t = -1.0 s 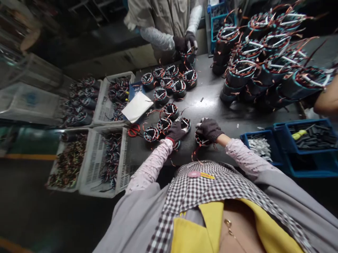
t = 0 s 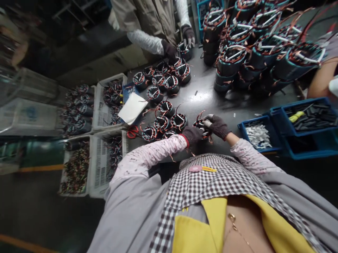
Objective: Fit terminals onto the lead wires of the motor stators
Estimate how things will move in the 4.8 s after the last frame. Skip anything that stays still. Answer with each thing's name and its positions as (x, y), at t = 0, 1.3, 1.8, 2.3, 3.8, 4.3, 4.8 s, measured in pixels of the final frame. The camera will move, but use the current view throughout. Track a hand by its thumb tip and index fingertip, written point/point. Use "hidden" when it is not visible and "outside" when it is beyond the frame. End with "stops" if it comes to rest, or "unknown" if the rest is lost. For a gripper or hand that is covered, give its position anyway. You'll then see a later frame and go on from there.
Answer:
right hand: (203, 123)/(202, 122) (217, 115)/(219, 117) (196, 112)/(199, 114) (225, 129)/(223, 128) (204, 129)/(202, 129) stops

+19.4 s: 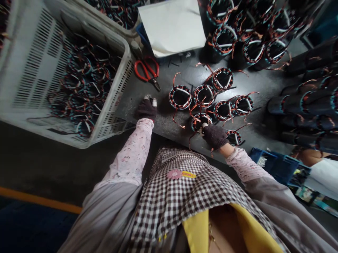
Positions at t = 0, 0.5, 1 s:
right hand: (202, 132)/(203, 128) (202, 120)/(202, 118) (206, 103)/(207, 100)

